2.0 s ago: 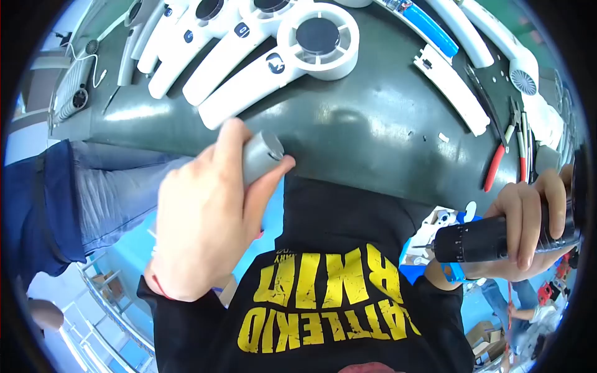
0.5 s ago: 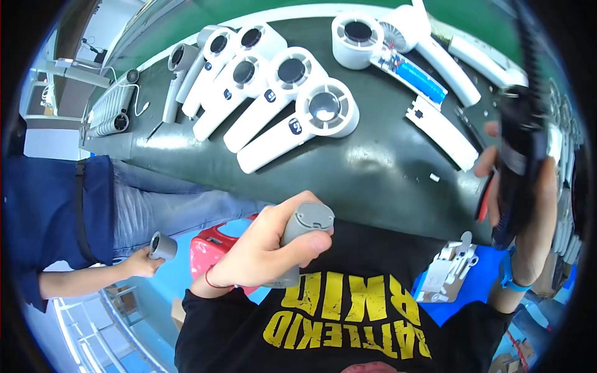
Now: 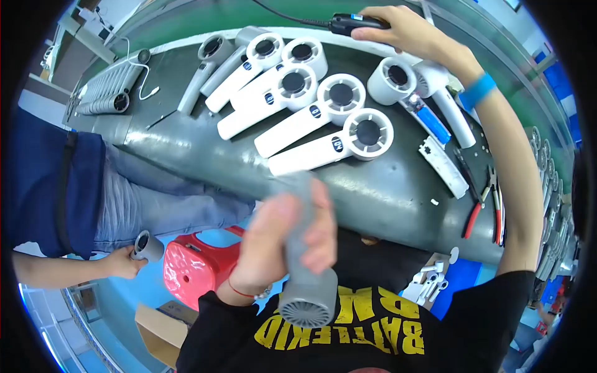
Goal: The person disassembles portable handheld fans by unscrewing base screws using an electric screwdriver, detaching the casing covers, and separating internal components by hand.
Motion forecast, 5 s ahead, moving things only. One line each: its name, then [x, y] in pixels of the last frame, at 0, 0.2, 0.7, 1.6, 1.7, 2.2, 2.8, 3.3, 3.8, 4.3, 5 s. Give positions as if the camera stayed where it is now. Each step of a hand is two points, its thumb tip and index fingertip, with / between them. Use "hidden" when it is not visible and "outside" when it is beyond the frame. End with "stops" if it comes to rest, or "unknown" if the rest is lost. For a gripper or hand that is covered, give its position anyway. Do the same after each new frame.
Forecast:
gray handheld fan: [306, 261] [291, 259] [382, 199] [496, 245] [489, 238] [475, 213] [474, 227] [466, 231] [464, 234] [465, 247] [478, 243]
black electric screwdriver: [371, 26] [356, 37] [378, 50] stops
left hand: [303, 212]/[334, 211] [284, 231]/[320, 223] [335, 170]/[379, 150] [395, 237]/[429, 184] [400, 239]/[429, 183] [428, 241]/[436, 193] [407, 227]/[410, 212] [397, 230]/[399, 218] [398, 232]/[398, 223] [398, 238]/[396, 229] [443, 273]/[477, 268]
right hand: [364, 31]/[370, 23] [345, 49]/[345, 28] [439, 256]/[442, 214] [509, 277]/[538, 220] [500, 270]/[533, 213] [508, 233]/[506, 184] [510, 260]/[520, 195] [503, 265]/[512, 193] [497, 267]/[511, 195] [480, 296]/[527, 210] [512, 234]/[483, 189]

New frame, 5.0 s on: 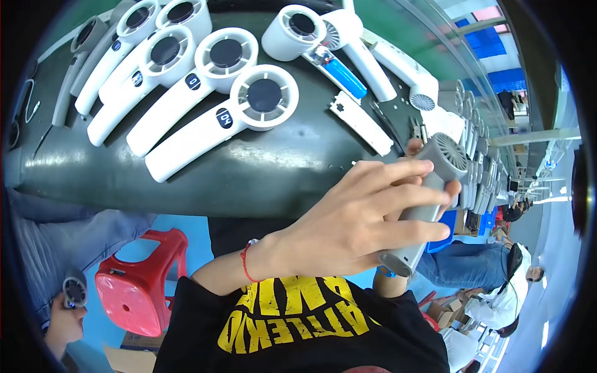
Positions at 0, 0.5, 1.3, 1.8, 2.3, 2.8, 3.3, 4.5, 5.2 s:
gray handheld fan: [425, 203] [395, 237] [350, 253] [332, 288] [335, 289] [321, 287] [315, 252] [274, 156] [274, 156]
gray fan handle cover: hidden hidden hidden hidden hidden hidden hidden [406, 166] [379, 201]
left hand: [392, 245]/[438, 235] [413, 299]/[436, 232] [370, 264]/[365, 233] [345, 312]/[334, 286] [345, 298]/[333, 289] [315, 241]/[336, 265] [317, 339]/[297, 224] [330, 252]/[340, 217] [361, 180]/[381, 160]
right hand: [460, 187]/[419, 143] [434, 222]/[401, 149] [347, 290]/[355, 226] [360, 257]/[358, 247] [358, 246]/[362, 239] [340, 286]/[350, 251] [363, 215]/[356, 221] [399, 160]/[378, 163] [401, 234]/[410, 179]

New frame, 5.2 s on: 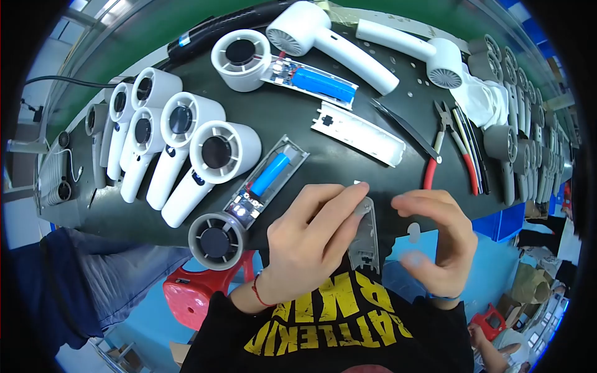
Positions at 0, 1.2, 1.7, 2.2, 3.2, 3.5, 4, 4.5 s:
black electric screwdriver: [229, 27] [229, 27] [226, 26] outside [537, 139] [519, 127] [528, 137] [479, 133]
gray fan handle cover: [364, 238] [321, 278] [287, 304] [308, 296] [329, 261] [331, 257] [335, 250] [338, 243]
left hand: [345, 212]/[363, 187] [332, 259]/[342, 235] [293, 298]/[309, 282] [325, 297]/[329, 278] [339, 269]/[342, 243] [335, 273]/[338, 243] [337, 265]/[338, 239] [351, 240]/[357, 228]
right hand: [392, 279]/[405, 209] [364, 253]/[359, 221] [234, 38]/[225, 15] unknown

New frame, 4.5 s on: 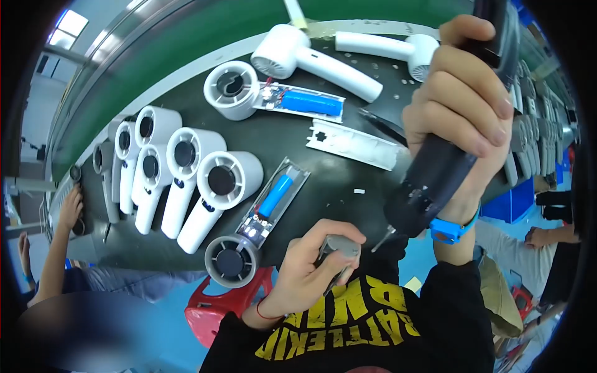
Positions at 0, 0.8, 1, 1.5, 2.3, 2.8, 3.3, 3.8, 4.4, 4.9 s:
black electric screwdriver: [457, 131] [408, 126] [402, 131] [434, 139] [461, 131] [468, 89] [388, 56] [378, 58] stops
gray fan handle cover: [338, 256] [327, 250] [329, 250] [340, 256] [324, 269] [329, 260] [324, 289] [288, 288] [306, 286] [307, 313]
left hand: [350, 251]/[355, 239] [342, 252]/[350, 236] [340, 249]/[349, 235] [351, 257]/[359, 242] [357, 254]/[353, 245] [343, 245]/[338, 242] [347, 283]/[343, 275] [329, 281]/[324, 272] [344, 288]/[343, 277] [294, 355]/[304, 300]
right hand: [490, 50]/[481, 24] [424, 47]/[430, 47] [408, 43]/[414, 38] [451, 62]/[461, 63] [514, 60]/[492, 49] [539, 85]/[437, 57] [359, 70]/[367, 38] [366, 116]/[351, 60] [345, 281]/[346, 271] [357, 336]/[350, 332]

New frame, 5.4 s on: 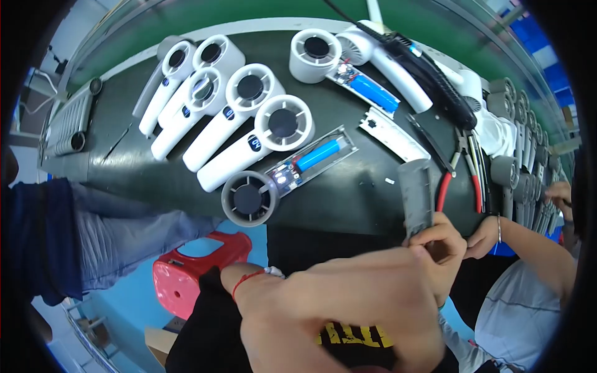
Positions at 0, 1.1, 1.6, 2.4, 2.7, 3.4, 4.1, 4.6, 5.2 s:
gray handheld fan: [285, 176] [291, 175] [246, 199] [104, 173] [99, 156] [100, 147] hidden hidden hidden
gray fan handle cover: [416, 198] [376, 139] [422, 158] [138, 177] [127, 160] [128, 147] hidden hidden hidden
left hand: outside [274, 222]/[247, 177] [247, 243]/[193, 207] [117, 182]/[93, 185] [112, 161]/[86, 166] [128, 190]/[109, 190] [138, 193]/[126, 186] unknown
right hand: [407, 249]/[412, 242] [385, 182]/[388, 176] [419, 201]/[424, 197] [151, 196]/[151, 191] [138, 189]/[137, 187] [128, 180]/[127, 175] [224, 263]/[225, 258] unknown

